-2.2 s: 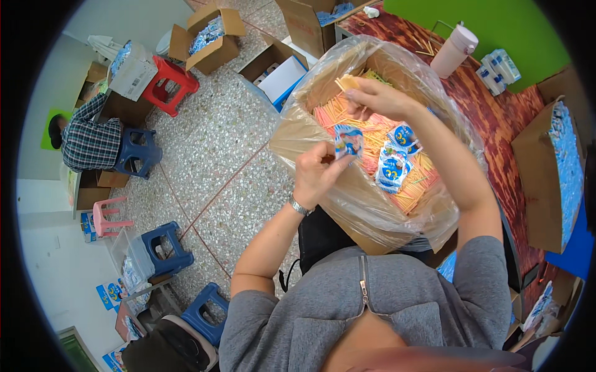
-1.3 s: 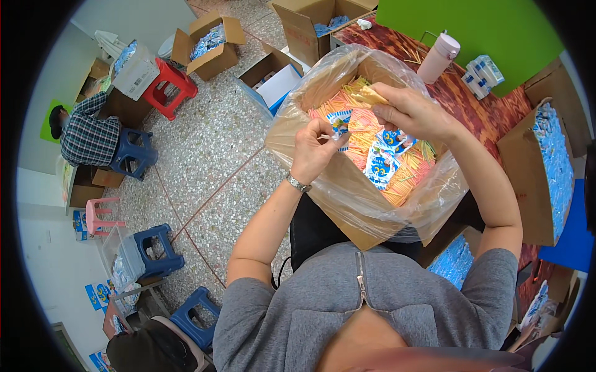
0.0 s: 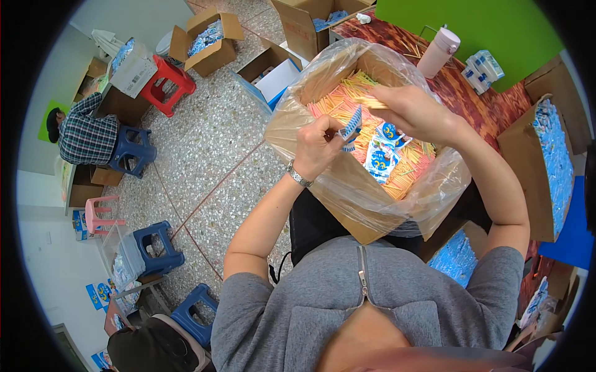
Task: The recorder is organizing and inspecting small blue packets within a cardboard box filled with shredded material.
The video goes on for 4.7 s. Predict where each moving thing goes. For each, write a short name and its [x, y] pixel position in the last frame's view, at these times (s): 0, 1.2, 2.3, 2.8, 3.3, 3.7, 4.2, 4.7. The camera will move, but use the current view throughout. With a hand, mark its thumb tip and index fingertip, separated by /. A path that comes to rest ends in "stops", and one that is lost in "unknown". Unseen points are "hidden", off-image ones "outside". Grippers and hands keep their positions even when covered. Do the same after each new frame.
blue and white candy packet: [351, 130] [355, 127] [362, 121] [372, 118] [393, 124] hidden hidden hidden
blue and white candy packet: [380, 161] [380, 161] [380, 161] [380, 161] [380, 161] [379, 159] [389, 150] [379, 130]
left hand: [351, 134]/[341, 130] [346, 134]/[342, 123] [361, 134]/[357, 114] [370, 133]/[365, 119] [363, 128]/[357, 114] [357, 130]/[354, 120] [380, 149]/[372, 139] [372, 148]/[366, 152]
right hand: [377, 119]/[369, 107] [389, 118]/[394, 111] [367, 134]/[342, 92] [380, 115]/[377, 89] [403, 102]/[406, 99] [376, 149]/[379, 135] [391, 134]/[391, 127] [372, 127]/[373, 124]

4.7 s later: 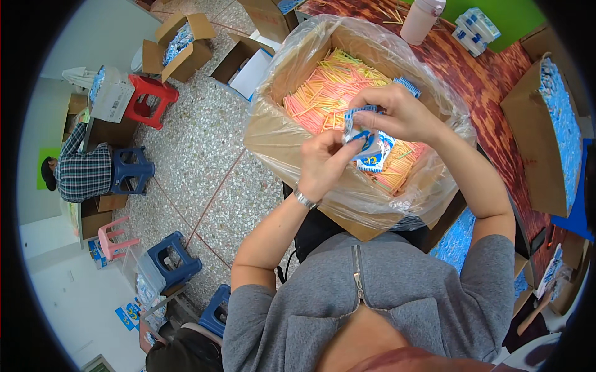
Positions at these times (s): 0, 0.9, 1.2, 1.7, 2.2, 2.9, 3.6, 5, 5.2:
blue and white candy packet: [360, 130] [347, 157] [344, 158] [319, 135] [319, 113] [318, 107] [338, 114] [379, 98] [379, 98]
blue and white candy packet: [374, 155] [374, 155] [374, 155] [374, 155] [374, 155] [374, 155] [374, 155] [373, 144] [374, 141]
bunch of colored candy sticks: hidden hidden [293, 103] [320, 71] [335, 86] [328, 89] hidden hidden hidden
left hand: [360, 142]/[354, 147] [345, 172]/[334, 170] [344, 172]/[333, 170] [323, 145]/[317, 146] [323, 123]/[307, 129] [322, 122]/[306, 126] [334, 128]/[324, 121] [345, 133]/[342, 122] [359, 135]/[355, 122]
right hand: [355, 122]/[356, 116] [300, 109]/[306, 100] [302, 107]/[305, 102] [318, 81]/[321, 91] [344, 102]/[358, 90] [347, 97]/[358, 88] [363, 108]/[372, 95] [373, 126]/[374, 121] [382, 123]/[376, 118]

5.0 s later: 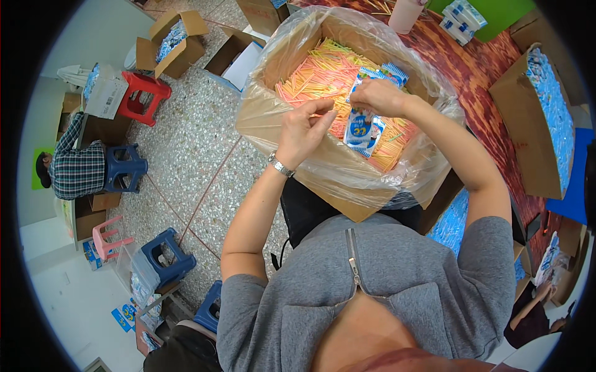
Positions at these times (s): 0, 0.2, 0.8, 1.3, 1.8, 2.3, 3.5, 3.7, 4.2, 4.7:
blue and white candy packet: [359, 124] [360, 117] [353, 112] [318, 146] [316, 144] [315, 146] [288, 61] [289, 59] [288, 69] [298, 45]
bunch of colored candy sticks: hidden hidden hidden hidden [277, 94] [275, 92] [324, 109] [335, 107] [337, 76] [333, 80]
left hand: [331, 113]/[329, 103] [346, 115]/[342, 103] [349, 126]/[343, 131] [320, 162]/[305, 163] [317, 162]/[303, 165] [312, 164]/[307, 161] [291, 65]/[296, 61] [286, 60]/[291, 56] [286, 68]/[296, 67] [297, 45]/[303, 45]
right hand: [359, 110]/[360, 105] [368, 106]/[362, 101] [350, 106]/[351, 97] [284, 110]/[292, 97] [272, 105]/[282, 97] [272, 98]/[279, 95] [304, 93]/[300, 103] [320, 87]/[316, 94] [334, 68]/[333, 61] [329, 85]/[319, 85]

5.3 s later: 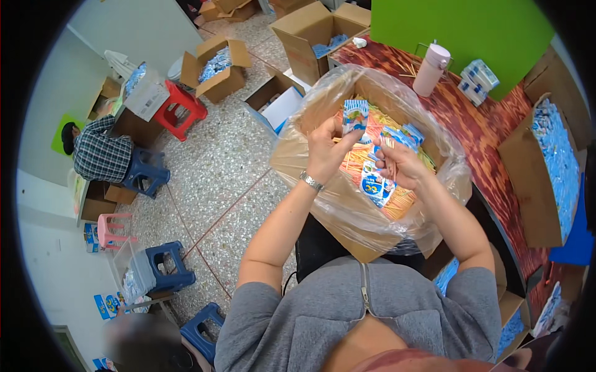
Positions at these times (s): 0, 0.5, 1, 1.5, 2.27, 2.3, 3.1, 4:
blue and white candy packet: [355, 119] [368, 143] [369, 151] [374, 141] [378, 144] stops
blue and white candy packet: [375, 183] [375, 183] [375, 183] [375, 183] [375, 183] [375, 183] [390, 183] [382, 193]
bunch of colored candy sticks: [387, 149] [389, 133] hidden hidden hidden hidden hidden hidden
left hand: [357, 133]/[344, 137] [361, 153]/[347, 152] [365, 162]/[353, 155] [371, 155]/[363, 144] [351, 153]/[350, 141] [350, 153]/[349, 141] [363, 162]/[361, 151] [378, 203]/[366, 201]
right hand: [383, 142]/[373, 140] [388, 146]/[367, 111] [390, 154]/[363, 121] [393, 143]/[361, 98] [381, 161]/[384, 149] [378, 171]/[381, 158] [389, 166]/[386, 162] [360, 136]/[357, 143]

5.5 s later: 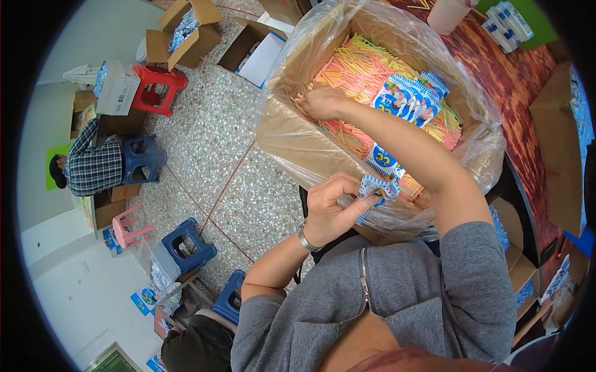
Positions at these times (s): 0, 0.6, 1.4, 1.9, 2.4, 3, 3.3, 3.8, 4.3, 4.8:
blue and white candy packet: [376, 193] [297, 62] [286, 103] [300, 106] [309, 110] [322, 86] [334, 71] [343, 78] [351, 90] [374, 107]
bunch of colored candy sticks: [304, 97] [348, 112] [347, 114] [347, 114] [357, 120] [374, 130] [383, 136] [390, 105] [412, 95] [397, 102]
left hand: [372, 199]/[355, 199] [292, 58]/[294, 63] [280, 98]/[277, 97] [295, 102]/[292, 99] [306, 106]/[302, 102] [320, 80]/[317, 84] [330, 66]/[331, 68] [342, 72]/[345, 81] [354, 88]/[344, 93] [373, 123]/[358, 114]
right hand: [304, 106]/[312, 104] [333, 103]/[334, 116] [358, 121]/[350, 118] [356, 122]/[347, 120] [356, 123]/[353, 118] [362, 128]/[373, 141] [367, 115]/[370, 131] [376, 96]/[360, 91] [402, 98]/[399, 111] [407, 121]/[419, 96]

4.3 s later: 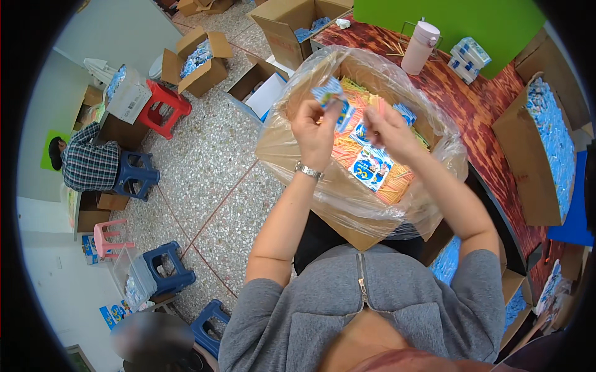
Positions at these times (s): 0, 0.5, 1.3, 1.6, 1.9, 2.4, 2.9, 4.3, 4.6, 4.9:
blue and white candy packet: [334, 104] [350, 117] [347, 122] [341, 137] [340, 146] [341, 147] [357, 128] stops
left hand: [337, 103]/[330, 108] [350, 130]/[339, 122] [342, 129]/[341, 110] [327, 125]/[330, 116] [315, 123]/[318, 114] [331, 128]/[331, 122] [334, 130]/[334, 125] [282, 123]/[283, 114] [303, 124]/[303, 114] [357, 153]/[352, 138]
right hand: [369, 110]/[368, 121] [372, 121]/[379, 104] [359, 121]/[342, 100] [360, 123]/[355, 117] [354, 142]/[350, 130] [349, 141]/[355, 140] [363, 122]/[367, 116] [364, 166]/[357, 152] [369, 165]/[367, 156] [375, 158]/[376, 155]

